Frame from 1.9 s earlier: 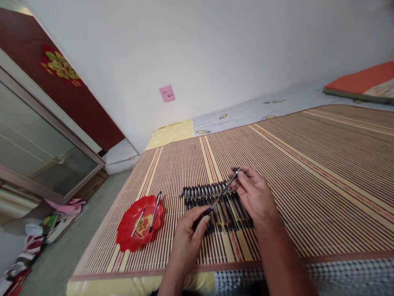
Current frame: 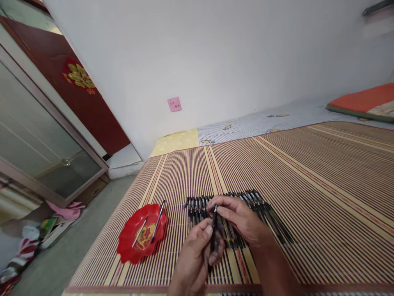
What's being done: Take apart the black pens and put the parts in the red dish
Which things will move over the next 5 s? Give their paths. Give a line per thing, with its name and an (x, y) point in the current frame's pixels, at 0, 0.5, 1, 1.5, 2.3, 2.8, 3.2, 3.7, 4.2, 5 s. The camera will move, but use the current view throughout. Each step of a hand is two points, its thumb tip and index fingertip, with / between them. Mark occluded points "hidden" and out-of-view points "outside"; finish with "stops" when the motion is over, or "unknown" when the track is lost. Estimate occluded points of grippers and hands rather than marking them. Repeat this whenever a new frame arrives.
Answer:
black pen: (214, 229) (216, 231) (216, 231) (217, 231) (217, 232) (209, 220) (183, 202) (200, 216) (210, 224) (216, 218)
clear and black pen cap: (185, 205) (185, 205) (185, 205) (185, 205) (185, 205) (185, 205) (181, 201) (192, 212) (226, 195) (219, 207)
left hand: (214, 225)/(217, 225) (218, 226)/(218, 224) (219, 226)/(217, 223) (220, 225)/(218, 223) (221, 224)/(219, 224) (210, 220)/(208, 218) (184, 207)/(183, 202) (202, 211)/(200, 212) (212, 213)/(213, 215) (224, 222)/(219, 216)
right hand: (216, 208)/(210, 210) (217, 208)/(213, 206) (216, 209)/(213, 207) (217, 205)/(212, 206) (216, 207)/(212, 209) (215, 204)/(213, 205) (226, 193)/(223, 195) (222, 195)/(218, 197) (227, 193)/(225, 191) (218, 204)/(216, 200)

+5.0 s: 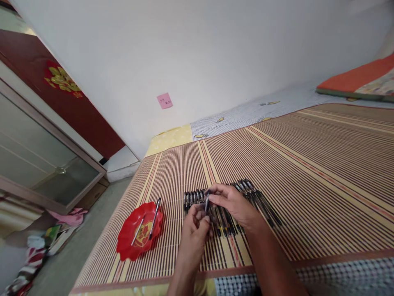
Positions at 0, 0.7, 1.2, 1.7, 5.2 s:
black pen: (206, 210) (162, 209) (157, 214) (154, 219) (152, 223)
clear and black pen cap: (207, 200) (163, 197) (159, 202) (157, 206) (156, 208)
left hand: (213, 213)/(209, 208) (166, 213)/(163, 212) unknown
right hand: (207, 196)/(206, 193) (211, 190)/(208, 190) (215, 187)/(213, 190) (214, 188)/(213, 190) outside

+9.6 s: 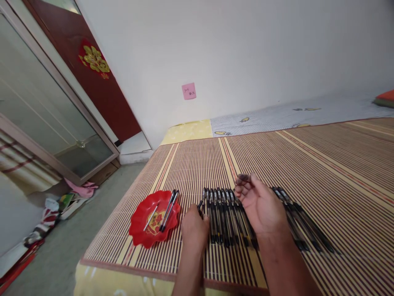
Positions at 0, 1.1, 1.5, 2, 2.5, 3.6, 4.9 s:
black pen: (200, 210) (198, 206) (196, 206) (204, 205) (206, 204) (211, 211) (200, 210)
pen refill with silver tip: hidden (215, 196) (214, 198) (225, 192) (233, 183) (226, 189) (191, 188)
left hand: (202, 215)/(201, 214) (213, 206)/(210, 206) (215, 205)/(209, 205) (204, 200)/(212, 211) (212, 203)/(218, 198) (216, 207)/(219, 209) (198, 198)/(195, 195)
right hand: (249, 172)/(243, 175) (218, 188)/(213, 189) (214, 192)/(213, 193) (238, 177)/(240, 176) (251, 172)/(254, 173) (231, 181)/(229, 178) (212, 202)/(209, 203)

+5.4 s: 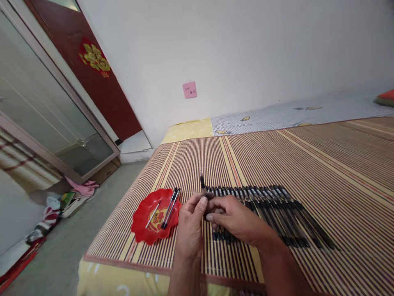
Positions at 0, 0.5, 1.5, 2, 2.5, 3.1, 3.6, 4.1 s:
black pen: (204, 196) (215, 202) (233, 210) (235, 209) (233, 209) (232, 209) stops
pen refill with silver tip: (201, 175) (218, 176) (240, 180) (240, 181) (237, 181) (236, 181) (233, 180) (232, 180)
left hand: (205, 196)/(205, 192) (218, 200)/(219, 201) (234, 206)/(239, 216) (244, 212)/(234, 210) (243, 210)/(232, 209) (233, 201)/(232, 204) (234, 204)/(229, 201) (234, 204)/(227, 202)
right hand: (207, 219)/(206, 222) (233, 177)/(225, 174) (240, 180)/(234, 177) (239, 180)/(237, 178) (236, 180)/(234, 179) (236, 181)/(233, 179) (239, 177)/(233, 175) (237, 177)/(231, 175)

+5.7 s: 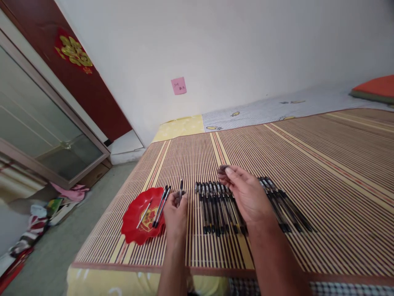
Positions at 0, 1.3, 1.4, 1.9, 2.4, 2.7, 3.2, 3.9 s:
black pen: (181, 194) (191, 187) (193, 188) (196, 197) (208, 195) (210, 193) (211, 194) (209, 198)
clear and black pen cap: (197, 187) hidden hidden (218, 175) (229, 166) (224, 169) (221, 172) (216, 176)
left hand: (187, 194)/(185, 194) (203, 185)/(198, 192) (208, 190)/(201, 195) (199, 187)/(202, 198) (211, 193)/(211, 207) (212, 194)/(213, 207) (211, 194)/(212, 200) (213, 194)/(212, 196)
right hand: (224, 168)/(221, 168) (228, 165)/(223, 166) (220, 170)/(215, 169) (219, 173)/(217, 170) (232, 163)/(230, 162) (227, 166)/(224, 164) (224, 170)/(220, 167) (216, 174)/(213, 173)

